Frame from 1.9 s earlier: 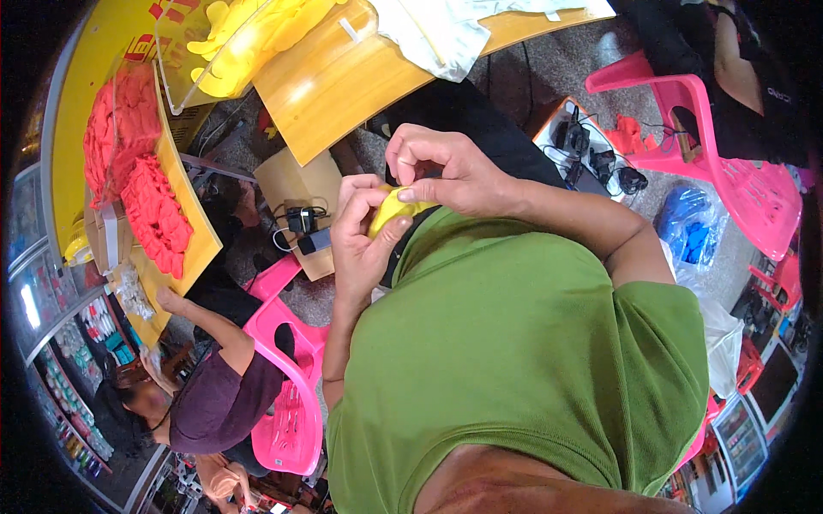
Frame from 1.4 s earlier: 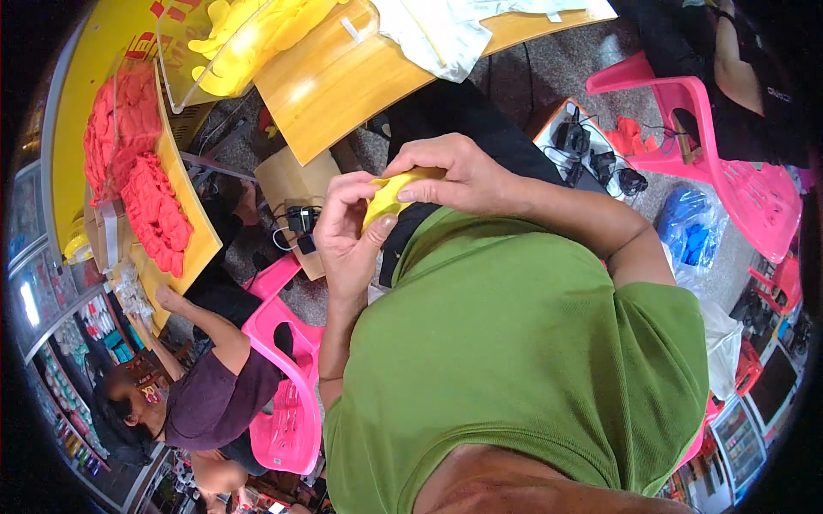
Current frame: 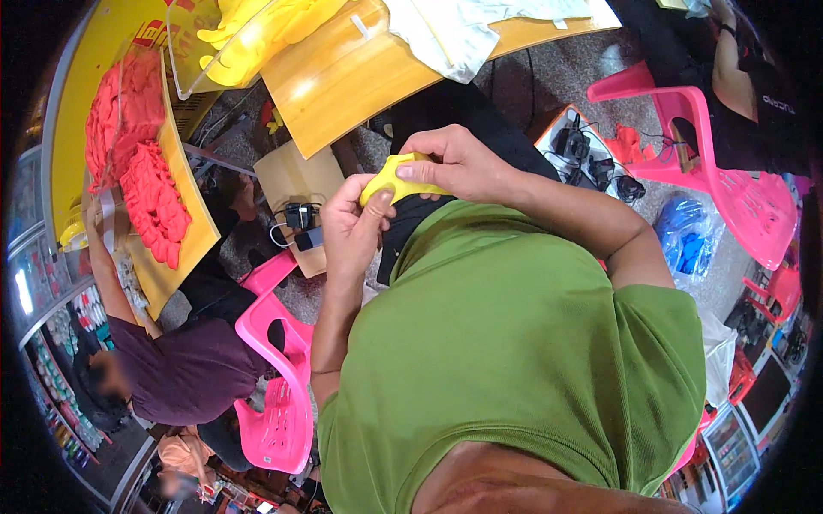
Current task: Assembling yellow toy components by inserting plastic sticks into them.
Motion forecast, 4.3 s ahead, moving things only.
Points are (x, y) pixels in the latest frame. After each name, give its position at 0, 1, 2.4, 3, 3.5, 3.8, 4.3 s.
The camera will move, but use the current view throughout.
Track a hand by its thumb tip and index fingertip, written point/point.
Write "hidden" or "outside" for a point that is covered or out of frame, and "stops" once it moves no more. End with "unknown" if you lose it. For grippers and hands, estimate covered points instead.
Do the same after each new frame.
yellow fabric toy piece: (399, 177) (391, 172) (418, 63) hidden hidden hidden hidden
left hand: (385, 185)/(386, 184) (375, 169)/(385, 168) (339, 134)/(339, 125) (327, 116)/(305, 104) stops
right hand: (399, 178)/(404, 177) (404, 168)/(403, 172) (424, 56)/(419, 64) outside (252, 14)/(249, 15) (251, 2)/(249, 1) outside

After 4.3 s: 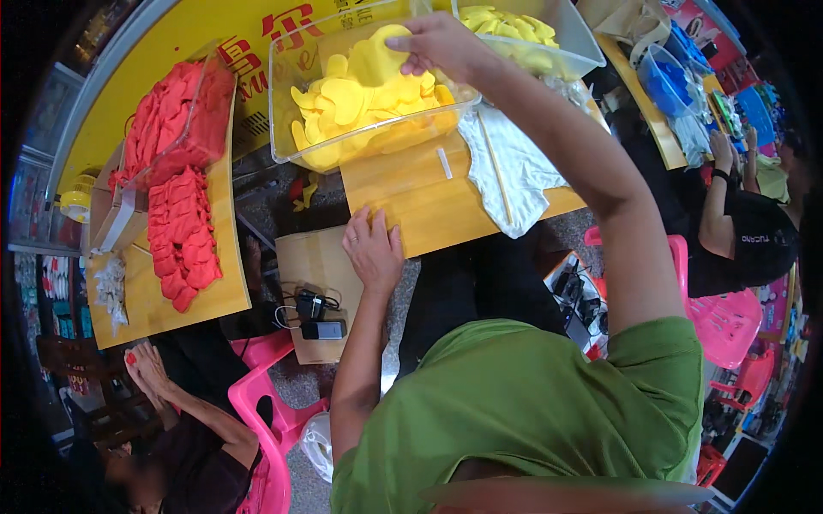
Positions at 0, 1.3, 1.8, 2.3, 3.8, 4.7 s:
yellow fabric toy piece: (377, 57) (453, 283) (440, 289) (444, 290) (447, 285) (420, 271)
left hand: (395, 229)/(378, 211) (446, 279)/(441, 290) (430, 282)/(419, 293) (436, 281)/(435, 277) (431, 286)/(447, 278) (443, 308)/(434, 307)
right hand: (386, 43)/(383, 50) (459, 274)/(462, 273) (454, 301)/(457, 295) (453, 315)/(459, 309) (456, 294)/(463, 286) (457, 267)/(459, 264)

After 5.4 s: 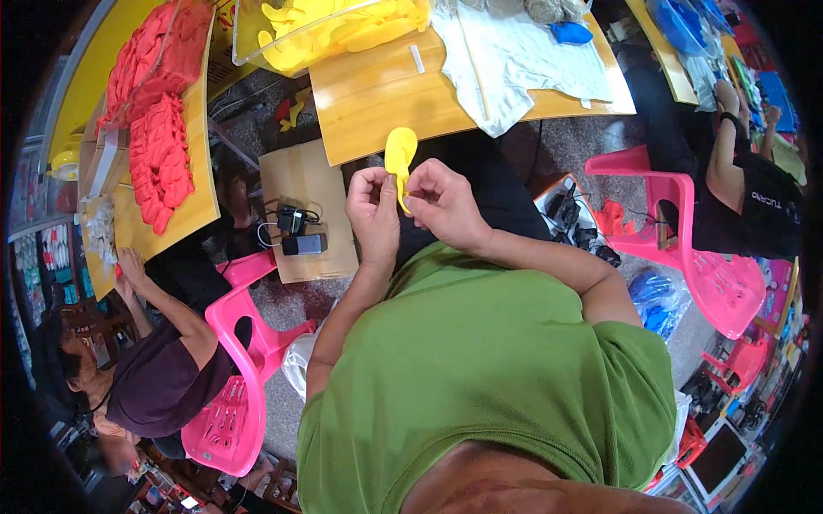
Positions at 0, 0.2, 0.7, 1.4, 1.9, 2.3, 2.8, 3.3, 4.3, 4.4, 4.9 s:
yellow fabric toy piece: (400, 157) (398, 168) (402, 170) (397, 192) (401, 192) (418, 206) (410, 172) (406, 177) (420, 196) (418, 190) (381, 157)
left hand: (391, 174)/(386, 175) (381, 173)/(378, 172) (391, 184)/(388, 182) (397, 189)/(391, 160) (399, 187)/(398, 178) (402, 196)/(420, 194) (386, 191)/(400, 175) (383, 192)/(393, 198) (391, 182)/(397, 188) (384, 181)/(392, 185) (352, 181)/(335, 148)
right hand: (405, 200)/(412, 191) (407, 208)/(413, 200) (408, 197)/(413, 176) (407, 215)/(411, 206) (415, 200)/(424, 194) (417, 193)/(427, 190) (416, 182)/(423, 173) (439, 156)/(442, 166) (435, 169)/(434, 160) (438, 159)/(434, 138) (418, 194)/(424, 213)

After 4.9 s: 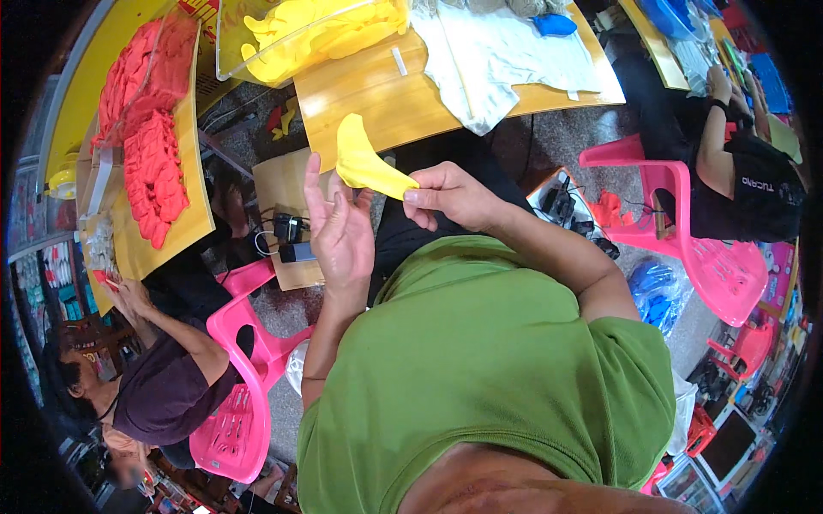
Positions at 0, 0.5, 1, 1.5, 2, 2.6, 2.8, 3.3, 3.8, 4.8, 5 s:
yellow fabric toy piece: (365, 163) (377, 161) (356, 163) (329, 141) (315, 131) (335, 141) (333, 146) (327, 178) (334, 180) (341, 183) (345, 184)
thin pale stick: (457, 66) (457, 66) (457, 66) (459, 32) (356, 172) (389, 162) (393, 169) (379, 184) (373, 186) (374, 203) (375, 203)
left hand: (336, 189)/(319, 157) (352, 183)/(349, 149) (350, 167)/(349, 160) (330, 144)/(327, 141) (318, 141)/(309, 153) (350, 151)/(339, 154) (305, 165)/(309, 156) (294, 157)/(301, 142) (320, 158)/(317, 160) (297, 170)/(307, 161) (314, 165)/(322, 165)
right hand: (404, 197)/(411, 216) (419, 177)/(427, 200) (442, 75)/(454, 69) (482, 64)/(485, 60) (425, 188)/(425, 178) (405, 178)/(408, 171) (407, 183)/(409, 182) (405, 197)/(405, 197) (415, 193)/(416, 196) (415, 209)/(413, 212) (412, 206)/(410, 208)

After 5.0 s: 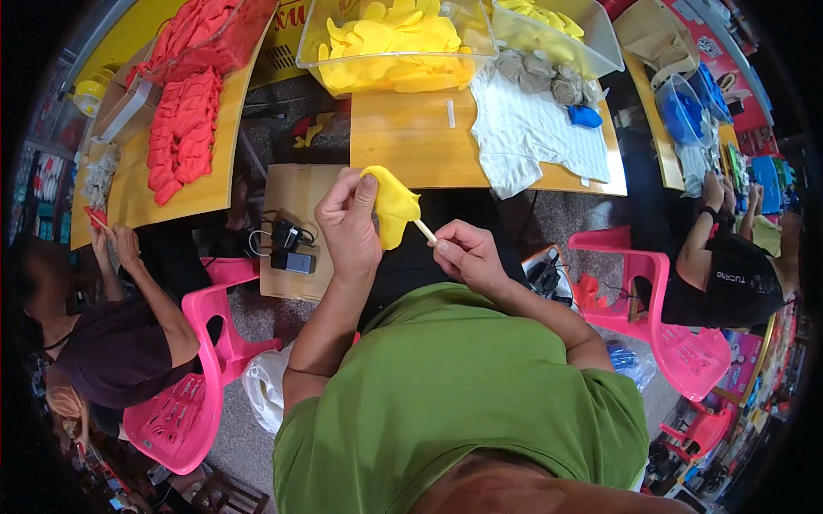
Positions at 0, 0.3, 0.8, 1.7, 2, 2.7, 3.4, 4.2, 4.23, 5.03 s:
yellow fabric toy piece: (392, 204) (392, 201) (395, 200) (427, 205) (415, 203) (413, 214) (408, 214) (385, 167) (389, 163) (423, 131)
thin pale stick: (422, 227) (425, 226) (425, 230) (459, 214) (451, 220) (445, 235) (441, 239) (476, 144) (479, 139) (472, 131)
left hand: (370, 178)/(376, 181) (367, 179)/(373, 175) (371, 179)/(374, 175) (448, 258)/(439, 227) (393, 193)/(389, 173) (395, 193)/(396, 184) (398, 189)/(399, 187) (356, 137)/(364, 132) (359, 135)/(368, 130) (404, 147)/(386, 129)
right hand: (437, 243)/(433, 245) (442, 245)/(437, 248) (440, 247)/(433, 253) (473, 223)/(472, 221) (468, 231)/(467, 228) (459, 250)/(454, 249) (453, 252)/(447, 254) (514, 171)/(515, 166) (515, 166)/(515, 160) (492, 77)/(484, 66)

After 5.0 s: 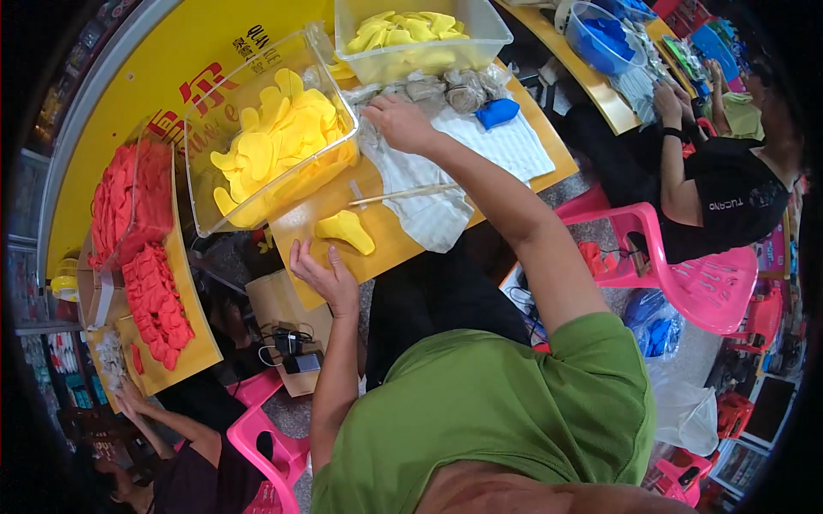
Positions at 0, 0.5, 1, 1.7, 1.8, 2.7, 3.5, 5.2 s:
gray filling pouch: (393, 98) (402, 126) (399, 234) (394, 215) (394, 219) (395, 228) (392, 243) (398, 264)
left hand: (331, 248)/(308, 240) (331, 250)/(309, 243) (392, 233)/(386, 219) (355, 226)/(370, 207) (354, 225)/(371, 205) (386, 233)/(380, 219) (364, 243)/(366, 235) (391, 255)/(389, 259)
right hand: (384, 125)/(371, 118) (408, 115)/(400, 112) (402, 210)/(399, 205) (409, 207)/(408, 205) (409, 204)/(408, 204) (403, 217)/(400, 215) (406, 226)/(402, 223) (402, 283)/(407, 274)

